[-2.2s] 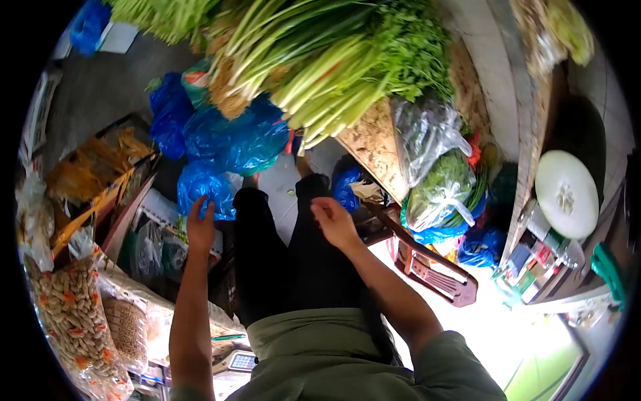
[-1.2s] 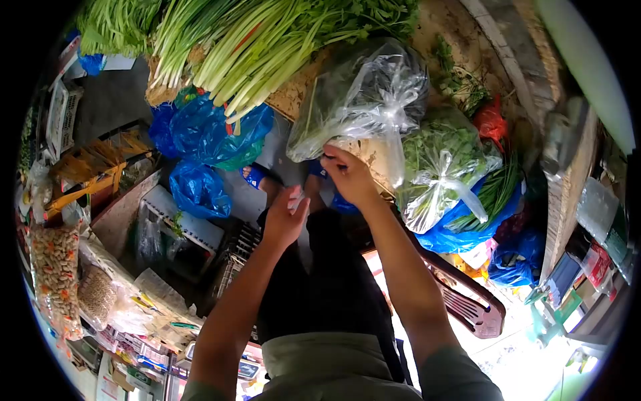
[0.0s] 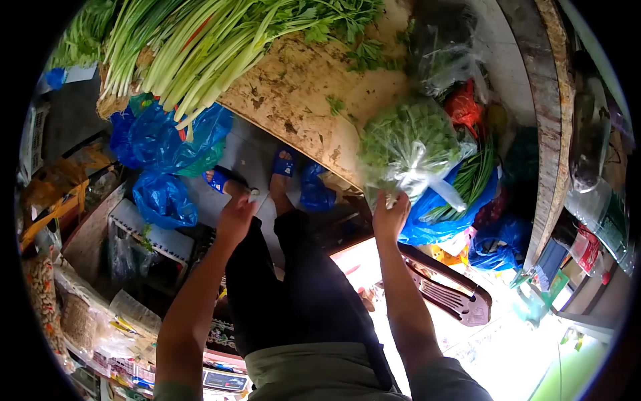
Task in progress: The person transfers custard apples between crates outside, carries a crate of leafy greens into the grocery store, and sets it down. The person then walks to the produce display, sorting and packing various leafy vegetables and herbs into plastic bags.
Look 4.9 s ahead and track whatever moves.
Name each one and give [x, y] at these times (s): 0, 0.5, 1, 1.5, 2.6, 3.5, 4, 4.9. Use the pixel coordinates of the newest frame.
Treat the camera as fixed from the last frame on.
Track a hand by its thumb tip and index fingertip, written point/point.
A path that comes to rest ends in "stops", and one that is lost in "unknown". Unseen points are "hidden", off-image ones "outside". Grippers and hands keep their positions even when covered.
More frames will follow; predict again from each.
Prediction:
clear plastic bag of leafy herbs with pale stems: [409, 152] [343, 142] [332, 143] [335, 160] [333, 155] [357, 149] [346, 112] [327, 49]
left hand: [259, 204]/[250, 193] [295, 180]/[275, 155] [276, 182]/[272, 171] [296, 218]/[291, 213] [322, 213]/[310, 196] [267, 188]/[269, 184] [280, 192]/[278, 183] [183, 275]/[185, 276]
right hand: [384, 192]/[399, 193] [303, 182]/[319, 183] [292, 186]/[301, 166] [308, 226]/[322, 224] [350, 200]/[358, 206] [464, 136]/[459, 142] [451, 65]/[458, 66] [122, 52]/[120, 24]

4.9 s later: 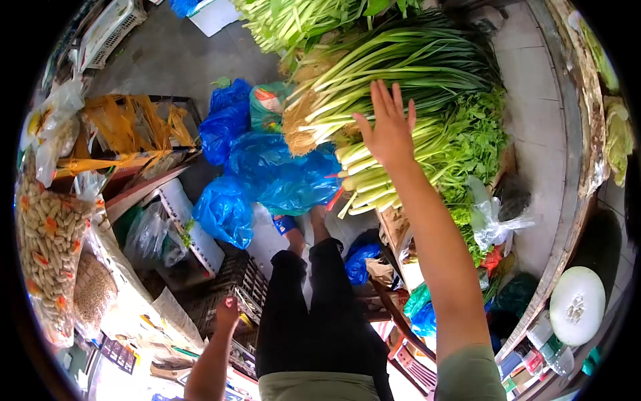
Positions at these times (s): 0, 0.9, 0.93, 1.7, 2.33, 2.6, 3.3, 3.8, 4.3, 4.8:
clear plastic bag of leafy herbs with pale stems: [469, 233] [469, 233] [469, 233] [469, 233] [469, 233] [469, 233] [460, 235] [449, 234] [456, 239] [457, 239]
left hand: [236, 299]/[236, 299] [282, 309]/[282, 310] [282, 309]/[281, 310] [280, 310]/[278, 311] [272, 298]/[270, 297] [278, 300]/[274, 298] [420, 260]/[412, 234] [405, 271]/[398, 246] [401, 276]/[395, 248] [285, 342]/[273, 334]
right hand: [362, 118]/[378, 88] [364, 87]/[366, 71] [365, 86]/[367, 70] [365, 114]/[368, 107] [393, 278]/[396, 271] [401, 287]/[406, 280] [502, 210]/[520, 206] [479, 254]/[479, 252] [423, 274]/[436, 269] [411, 275]/[418, 264]

